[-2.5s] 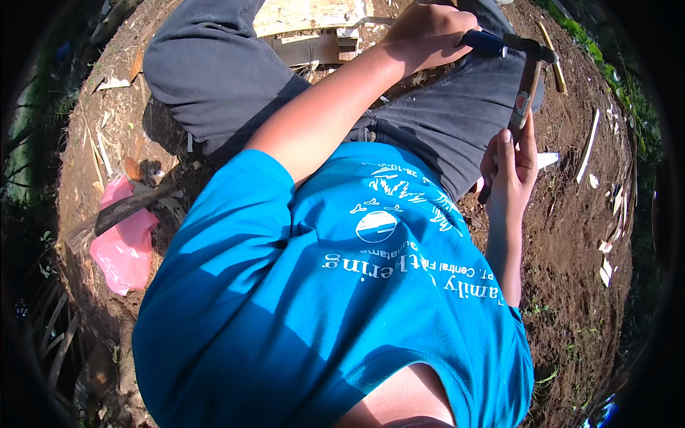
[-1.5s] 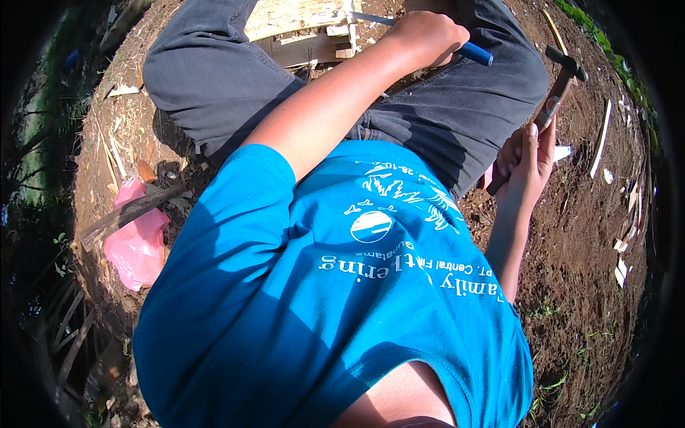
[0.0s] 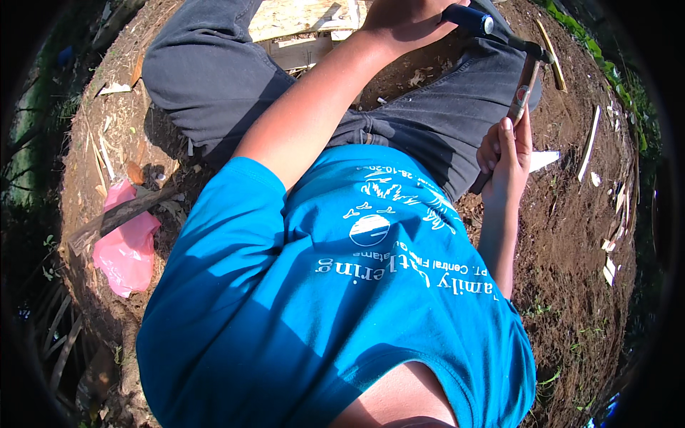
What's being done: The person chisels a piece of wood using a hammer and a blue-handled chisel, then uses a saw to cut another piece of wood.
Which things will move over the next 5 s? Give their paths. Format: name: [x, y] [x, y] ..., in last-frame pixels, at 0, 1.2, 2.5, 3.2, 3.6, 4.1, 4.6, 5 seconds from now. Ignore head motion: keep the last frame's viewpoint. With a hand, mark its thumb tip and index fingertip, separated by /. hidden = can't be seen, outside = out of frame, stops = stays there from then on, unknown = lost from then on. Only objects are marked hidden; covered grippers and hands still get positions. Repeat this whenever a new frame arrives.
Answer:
wooden-handled hammer: [522, 98] [527, 99] [545, 132] [536, 108] [532, 97] [557, 108] [567, 114] [567, 114]
blue-handled chisel: [433, 13] [426, 46] [432, 37] [419, 42] [437, 43] [422, 65] hidden hidden
left hand: [460, 6]/[452, 3] [462, 49]/[448, 44] [459, 41]/[445, 35] [444, 54]/[445, 47] [466, 54]/[464, 48] [452, 64]/[434, 65] outside outside
right hand: [506, 118]/[515, 94] [510, 121]/[519, 94] [515, 143]/[541, 124] [518, 122]/[530, 103] [514, 113]/[526, 92] [537, 120]/[544, 103] [547, 122]/[549, 113] [546, 122]/[551, 109]

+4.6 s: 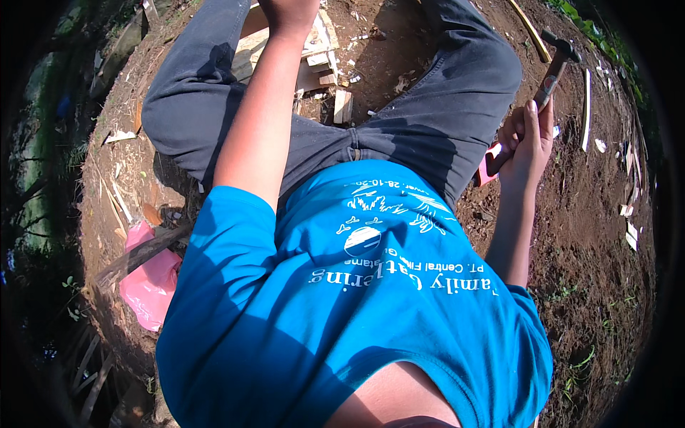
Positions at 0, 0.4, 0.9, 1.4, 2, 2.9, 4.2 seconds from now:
wooden-handled hammer: [547, 88] [548, 87] [541, 81] outside outside outside [506, 20]
blue-handled chisel: hidden hidden hidden outside outside outside [394, 8]
left hand: outside outside outside outside outside outside [419, 15]/[416, 11]
right hand: [529, 101]/[530, 91] [528, 102]/[532, 86] [523, 97]/[530, 78] [489, 3]/outside outside [480, 10]/outside [498, 47]/[503, 23]

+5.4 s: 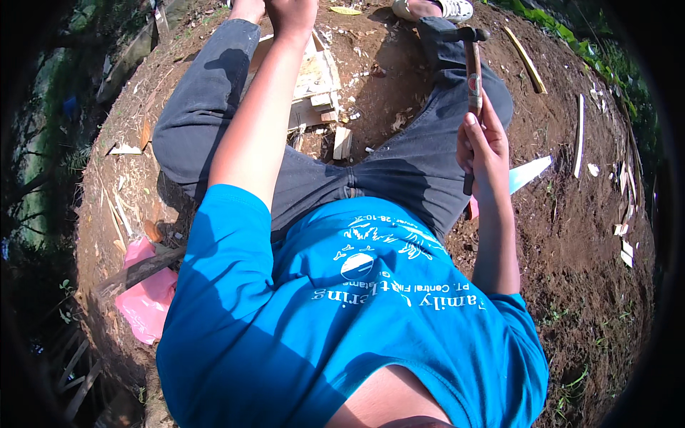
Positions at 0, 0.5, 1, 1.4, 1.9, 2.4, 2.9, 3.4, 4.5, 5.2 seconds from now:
wooden-handled hammer: [474, 88] [291, 147] [348, 103] [463, 96] [454, 100] [447, 102] [448, 86] [437, 56] outside outside
blue-handled chisel: hidden [259, 13] [284, 6] [296, 10] outside outside outside outside outside outside
left hand: outside outside/[265, 4] outside/[297, 5] outside/[295, 5] outside outside outside/[323, 9] outside/[325, 5] outside/[334, 7] outside
right hand: [468, 116]/[473, 85] [394, 323]/[323, 90] [350, 249]/[328, 92] [476, 131]/[458, 96] [468, 132]/[444, 104] [457, 136]/[440, 104] [452, 121]/[444, 90] [443, 101]/[440, 60] outside [453, 4]/outside

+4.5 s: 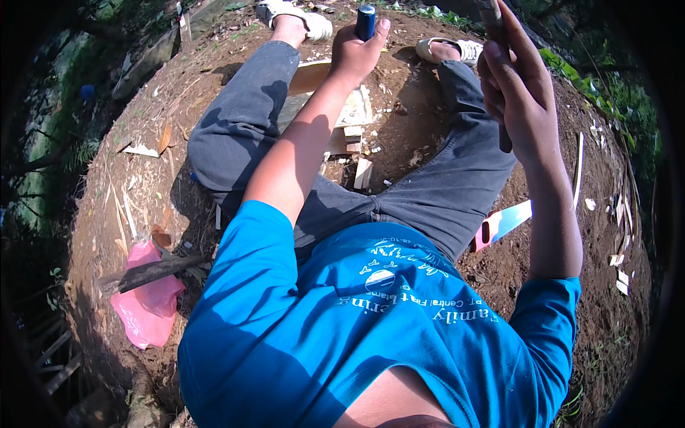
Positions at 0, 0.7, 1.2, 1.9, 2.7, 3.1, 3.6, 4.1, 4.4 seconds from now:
wooden-handled hammer: [491, 15] [503, 18] [530, 65] [519, 92] [518, 124] [511, 116] [497, 111] [457, 39] [504, 42]
blue-handled chisel: [364, 32] [390, 37] [414, 57] [422, 76] [379, 47] [353, 33] [351, 33] [383, 34] [399, 45]
left hand: [387, 25]/[376, 46] [412, 35]/[403, 40] [435, 50]/[427, 50] [445, 80]/[439, 74] [355, 8]/[352, 30] [369, 22]/[362, 34] [367, 20]/[361, 34] [400, 33]/[392, 44] [416, 40]/[410, 43]
right hand: [488, 45]/outside [484, 60]/[480, 27] [519, 92]/[520, 65] [514, 119]/[518, 96] [511, 147]/[512, 125] [502, 145]/[506, 115] [493, 141]/[496, 113] [478, 62]/[477, 28] [501, 81]/[499, 50]

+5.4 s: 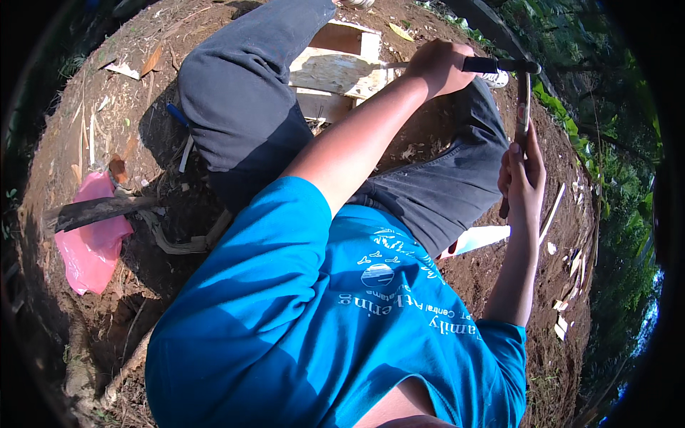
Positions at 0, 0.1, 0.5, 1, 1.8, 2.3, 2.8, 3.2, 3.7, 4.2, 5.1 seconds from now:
wooden-handled hammer: [523, 113] [556, 121] [539, 144] [514, 153] [503, 150] [495, 149] [490, 152] [493, 149] [544, 121] [510, 61] [509, 68]
blue-handled chisel: [447, 65] [445, 66] [442, 87] [434, 112] [393, 41] [393, 36] [391, 35] [402, 29] [414, 23] [431, 26] [434, 31]
left hand: [474, 69]/[470, 63] [474, 73]/[470, 65] [456, 101]/[458, 94] [450, 121]/[447, 119] outside/[416, 5] outside outside [431, 7]/[415, 21] [437, 19]/[419, 30] [448, 33]/[433, 42] [451, 38]/[434, 42]
right hand: [523, 144]/[534, 121] [538, 146]/[552, 124] [523, 166]/[534, 146] [502, 175]/[510, 153] [491, 174]/[499, 151] [484, 175]/[493, 150] [480, 177]/[488, 153] [482, 176]/[491, 150] [531, 146]/[543, 116] [520, 97]/[525, 66] [527, 92]/[532, 65]

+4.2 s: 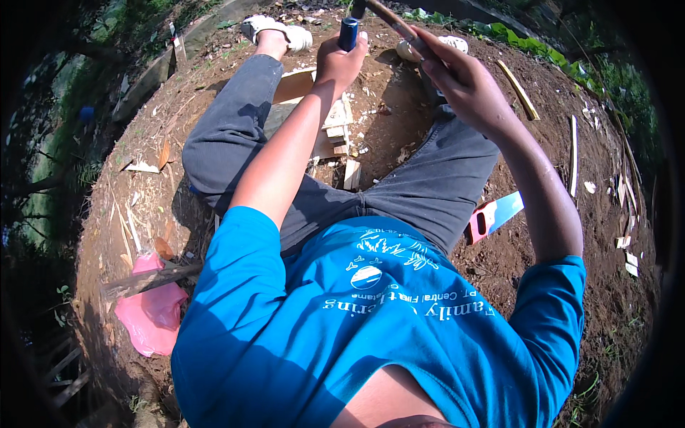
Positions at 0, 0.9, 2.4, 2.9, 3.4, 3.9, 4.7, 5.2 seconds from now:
wooden-handled hammer: [402, 30] [408, 36] [479, 69] [476, 75] [466, 76] [463, 82] [460, 91] [456, 89]
blue-handled chisel: [347, 41] [353, 43] [323, 43] [315, 42] [307, 43] [319, 45] [313, 45] [325, 47]
left hand: [363, 38]/[357, 52] [368, 40]/[360, 52] [348, 36]/[337, 51] [323, 26]/[316, 43] [322, 30]/[318, 40] [336, 33]/[330, 50] [332, 29]/[326, 47] [343, 35]/[336, 55]
right hand: [430, 54]/[420, 24] [435, 45]/[428, 19] [477, 98]/[477, 73] [472, 106]/[473, 79] [465, 107]/[466, 81] [461, 111]/[463, 85] [457, 120]/[458, 94] [454, 120]/[454, 93]

